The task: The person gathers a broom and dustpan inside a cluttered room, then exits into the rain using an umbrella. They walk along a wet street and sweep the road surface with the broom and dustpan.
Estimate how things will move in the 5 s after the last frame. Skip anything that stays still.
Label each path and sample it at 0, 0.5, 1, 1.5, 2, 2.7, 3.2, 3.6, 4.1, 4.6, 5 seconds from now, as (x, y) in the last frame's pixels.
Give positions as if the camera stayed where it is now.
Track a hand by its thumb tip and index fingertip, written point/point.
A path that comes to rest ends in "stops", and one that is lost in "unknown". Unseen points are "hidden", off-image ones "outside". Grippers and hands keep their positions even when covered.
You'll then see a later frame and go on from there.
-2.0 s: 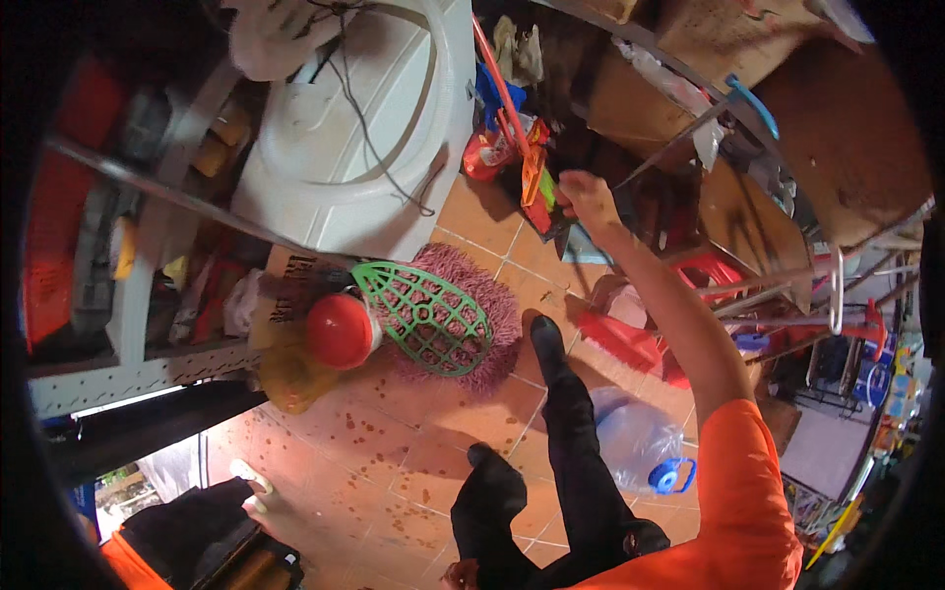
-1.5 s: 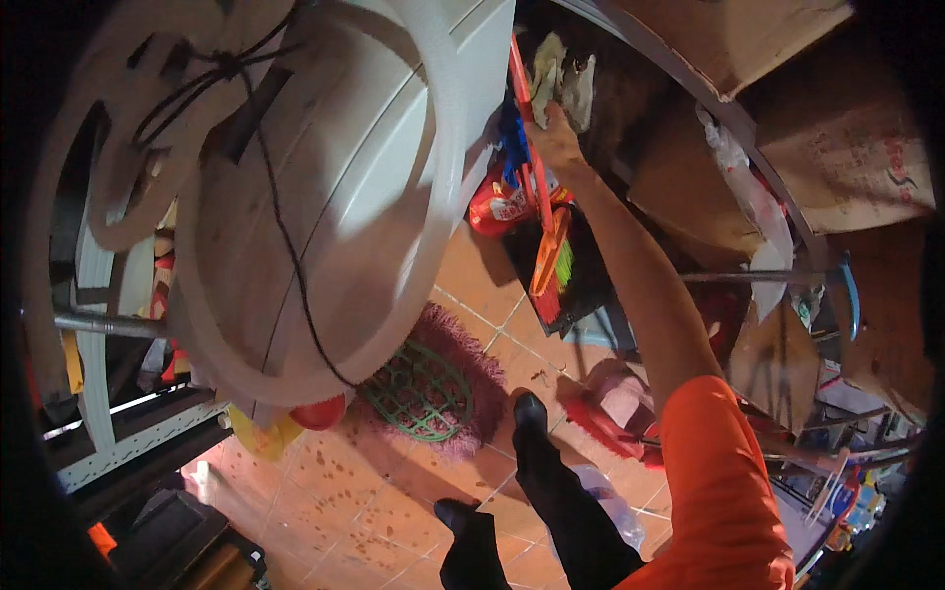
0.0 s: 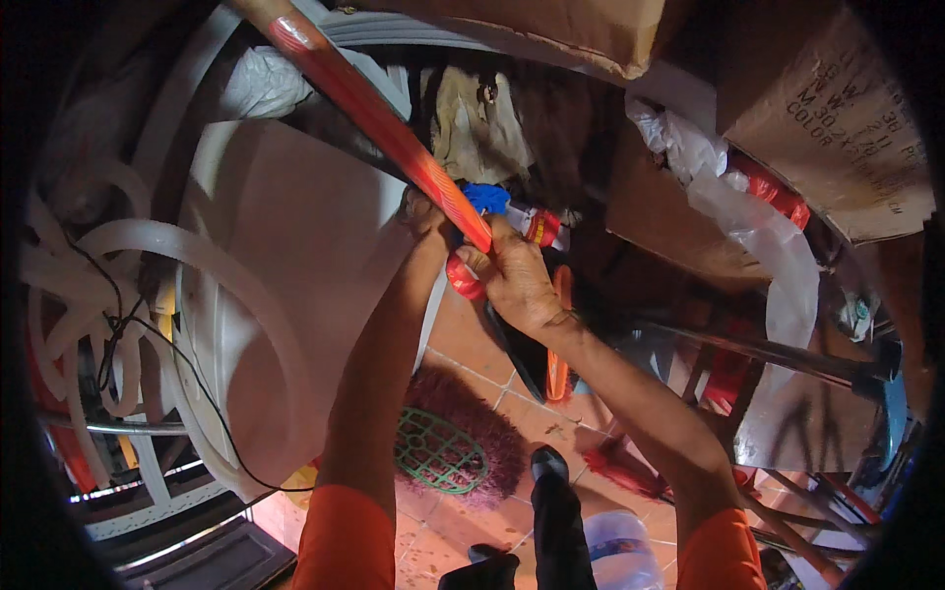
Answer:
orange broom with wooden handle and green bristles: (475, 229) (436, 269) (420, 413) (435, 542) outside outside outside outside outside outside outside
black long-handled dustpan with blue cloth tied on: (532, 347) (570, 329) (542, 416) (456, 569) outside outside outside outside outside outside outside
left hand: (452, 185)/(438, 181) (458, 199)/(460, 198) (452, 389)/(451, 383) outside/(413, 586) outside outside outside unknown
right hand: (466, 253)/(477, 238) (439, 287)/(458, 262) (429, 473)/(430, 447) outside outside outside outside unknown

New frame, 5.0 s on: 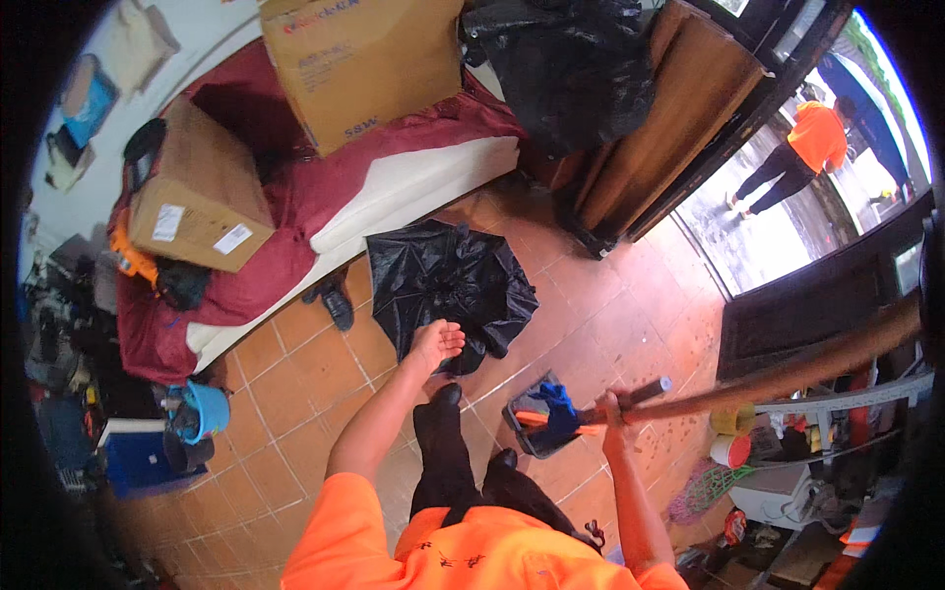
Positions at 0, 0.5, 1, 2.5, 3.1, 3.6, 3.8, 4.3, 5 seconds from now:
orange broom with wooden handle and green bristles: (628, 414) (591, 363) (615, 404) outside outside outside outside outside outside
black long-handled dustpan with blue cloth tied on: (540, 420) (510, 338) (526, 383) outside outside outside outside outside outside
black umbrella: (450, 291) (442, 284) (472, 226) (505, 392) stops
left hand: (444, 317)/(457, 324) (460, 248)/(470, 255) (558, 316)/(555, 317) outside outside outside outside outside outside
right hand: (607, 396)/(608, 392) (572, 346)/(576, 339) (591, 385)/(590, 367) outside outside outside outside outside unknown

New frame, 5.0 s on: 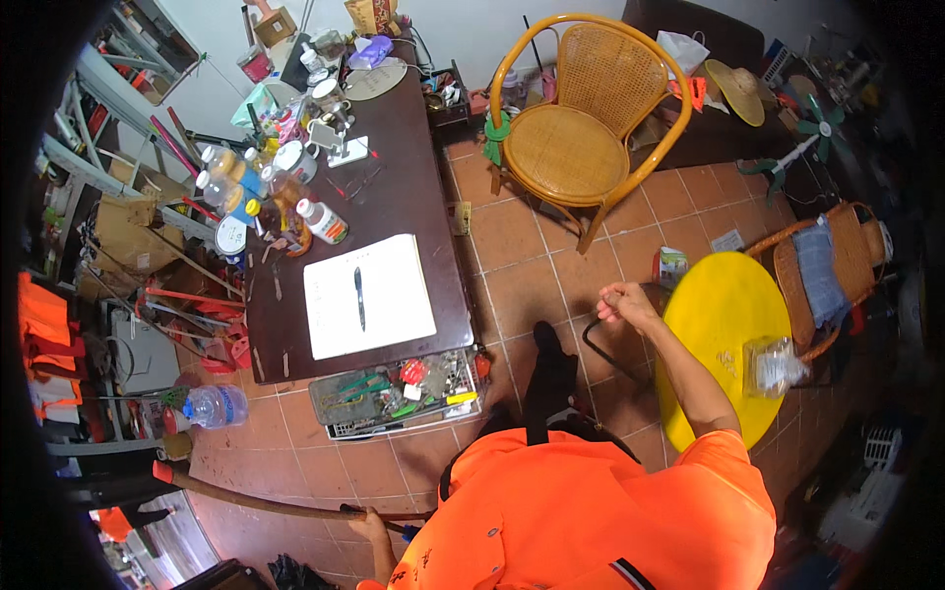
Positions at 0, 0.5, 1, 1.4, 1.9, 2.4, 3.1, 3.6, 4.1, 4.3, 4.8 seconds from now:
right hand: (604, 294)/(600, 295) (579, 227)/(576, 232) (480, 25)/(478, 34) outside unknown

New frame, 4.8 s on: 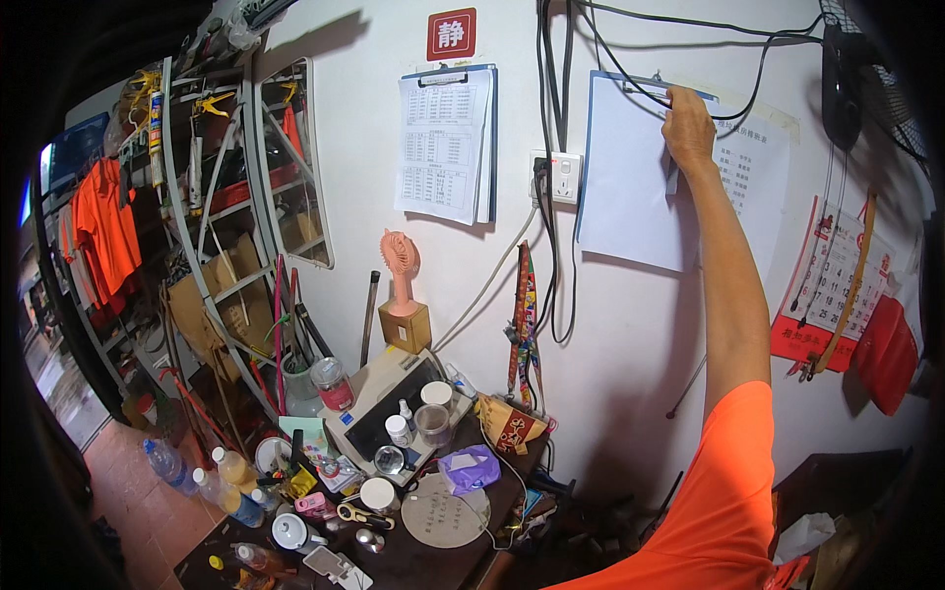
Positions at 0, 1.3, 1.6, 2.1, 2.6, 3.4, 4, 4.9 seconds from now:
small black card on a red string: (672, 177) (708, 153) (700, 153) (651, 327) outside outside outside hidden
right hand: (676, 108)/(670, 96) (692, 149)/(729, 133) (696, 153)/(705, 140) (659, 299)/(655, 286) outside outside outside unknown

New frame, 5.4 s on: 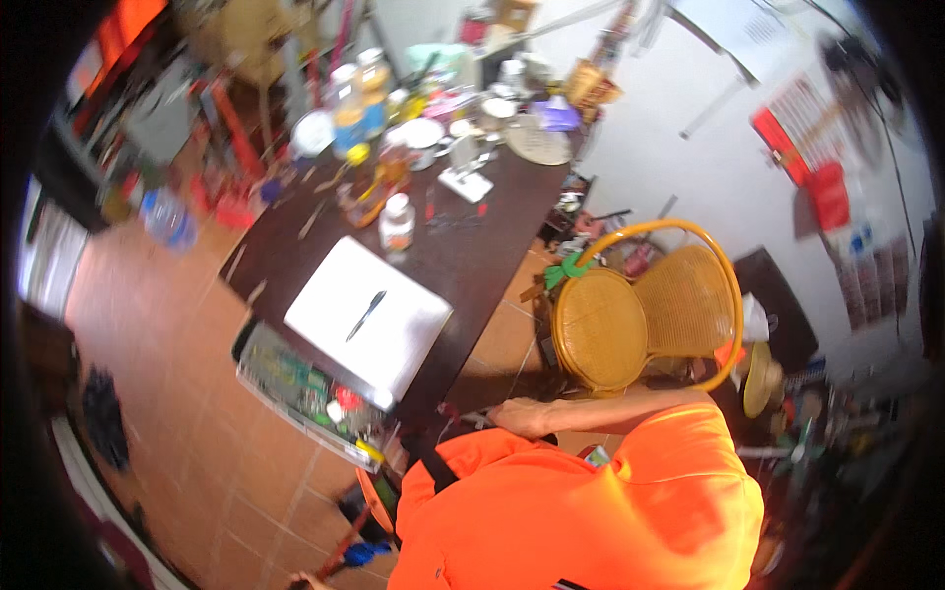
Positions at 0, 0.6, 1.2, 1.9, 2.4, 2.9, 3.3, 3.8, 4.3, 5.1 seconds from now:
orange broom with wooden handle and green bristles: (332, 560) (319, 473) (181, 503) (214, 578) outside outside (193, 584) (150, 552) (125, 533) hidden
black long-handled dustpan with blue cloth tied on: (365, 509) (306, 497) (256, 481) (276, 534) (265, 555) (221, 560) (189, 545) (144, 512) (113, 496) (95, 485)
left hand: (298, 568)/(295, 569) (232, 450)/(227, 449) (165, 494)/(159, 493) (198, 573)/(187, 571) outside outside (187, 588)/outside (148, 554)/(148, 557) (123, 534)/(123, 539) unknown
right hand: (505, 429)/(504, 424) (475, 473)/(478, 471) (430, 555)/(431, 549) (419, 524)/(415, 521) (368, 520)/(366, 515) (231, 507)/(233, 504) (157, 448)/(159, 447) (114, 399)/(116, 399) (70, 400)/(73, 399) (53, 394)/(55, 390)

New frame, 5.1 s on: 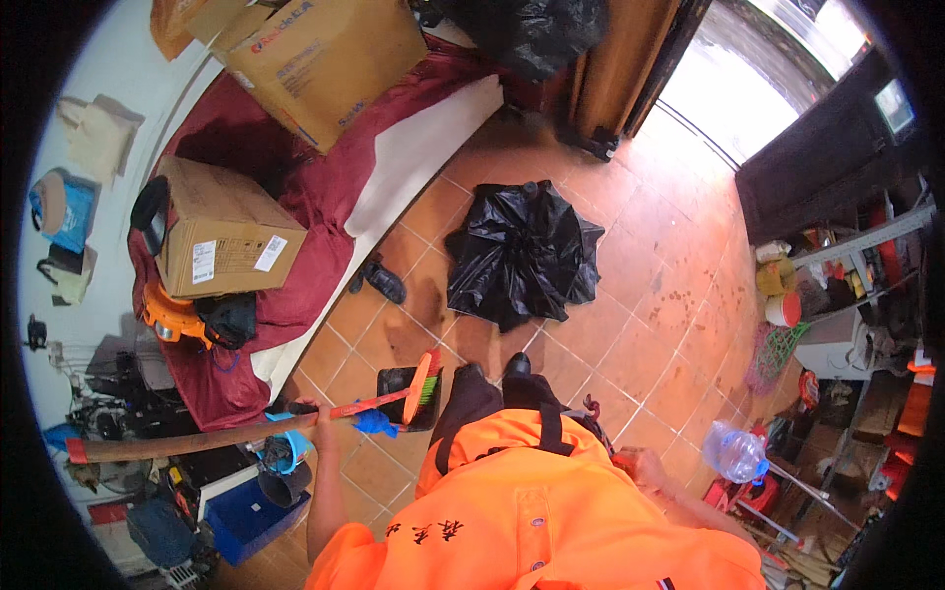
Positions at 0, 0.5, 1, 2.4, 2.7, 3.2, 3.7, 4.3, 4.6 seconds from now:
orange broom with wooden handle and green bristles: (334, 413) (323, 366) (322, 349) (303, 343) (303, 349) (305, 346) (304, 337) (311, 343) (319, 348)
black long-handled dustpan with blue cloth tied on: (408, 398) (412, 359) (389, 356) (397, 345) (406, 347) (407, 359) (409, 349) (412, 350) (404, 355)
left hand: (320, 408)/(308, 398) (310, 353)/(301, 347) (303, 333)/(296, 325) (298, 329)/(294, 327) (295, 335)/(287, 331) (298, 331)/(289, 323) (299, 324)/(289, 314) (305, 327)/(299, 325) (317, 328)/(314, 332)
right hand: (609, 480)/(613, 467) (591, 446)/(589, 446) (566, 449)/(563, 438) (574, 467)/(574, 459) (569, 451)/(569, 442) (560, 451)/(564, 449) (571, 469)/(578, 451) (569, 482)/(570, 470) (575, 478)/(571, 467)

